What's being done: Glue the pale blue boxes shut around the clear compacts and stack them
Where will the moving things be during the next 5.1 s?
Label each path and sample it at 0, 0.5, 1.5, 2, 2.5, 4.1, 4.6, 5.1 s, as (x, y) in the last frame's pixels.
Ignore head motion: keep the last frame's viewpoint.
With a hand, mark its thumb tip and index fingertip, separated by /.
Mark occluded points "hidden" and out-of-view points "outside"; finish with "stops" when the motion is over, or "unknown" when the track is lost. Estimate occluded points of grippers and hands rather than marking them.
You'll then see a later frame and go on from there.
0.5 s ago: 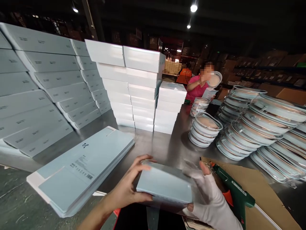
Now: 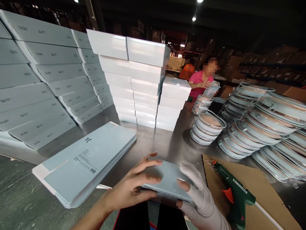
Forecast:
green hot glue gun: (235, 189) (235, 189) (235, 189) (235, 189) (235, 189) (256, 214) (244, 217) (234, 221)
pale blue box: (165, 181) (171, 139) (179, 79) stops
pale blue box: (87, 157) (87, 157) (93, 157) (148, 196) (160, 180) (169, 210) stops
left hand: (153, 190)/(157, 183) (137, 169)/(137, 154) (95, 136)/(82, 143) unknown

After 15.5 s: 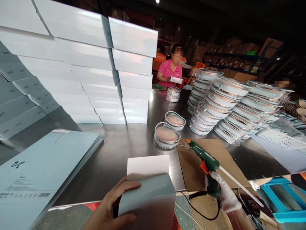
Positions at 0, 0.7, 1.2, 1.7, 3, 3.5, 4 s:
green hot glue gun: (207, 162) (196, 172) (184, 183) (203, 161) (212, 168) stops
pale blue box: (147, 197) (138, 195) (144, 193) (141, 202) (132, 200) (93, 186) (141, 172)
clear oval compact: (167, 134) (167, 134) (167, 134) (167, 134) (167, 134) (167, 139) (169, 154)
left hand: (132, 213)/(136, 185) (136, 209)/(140, 183) (133, 210)/(134, 184) (124, 220)/(128, 193) (99, 221)/(103, 170) (58, 192)/(85, 166) (125, 172)/(136, 144)

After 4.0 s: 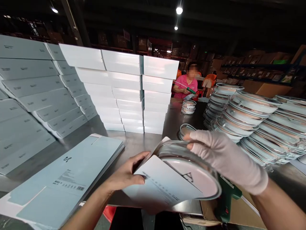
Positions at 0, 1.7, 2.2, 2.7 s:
green hot glue gun: (228, 194) (231, 181) (182, 177) (199, 175)
pale blue box: (160, 185) (157, 178) (161, 177) (162, 174)
left hand: (145, 183)/(153, 156) (148, 177)/(151, 161) (160, 180)/(161, 163) (155, 180)/(157, 162)
right hand: (190, 144)/(187, 141) (238, 187)/(209, 171) (182, 192)/(185, 173) (197, 184)/(190, 189)

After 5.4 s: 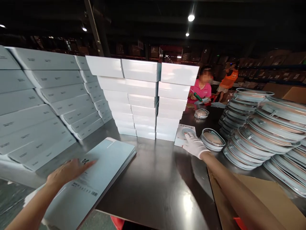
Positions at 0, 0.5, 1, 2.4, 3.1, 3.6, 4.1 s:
green hot glue gun: hidden outside outside (249, 219) (236, 227) outside (249, 210)
pale blue box: (88, 179) (128, 203) (162, 221) outside outside outside outside
left hand: (95, 155)/(82, 164) (101, 191)/(90, 189) (140, 216)/(147, 193) outside/(166, 216) outside/(171, 218) outside/(167, 218) outside/(160, 221)
right hand: (182, 144)/(182, 136) (169, 197)/(168, 182) (197, 218)/(198, 190) outside unknown

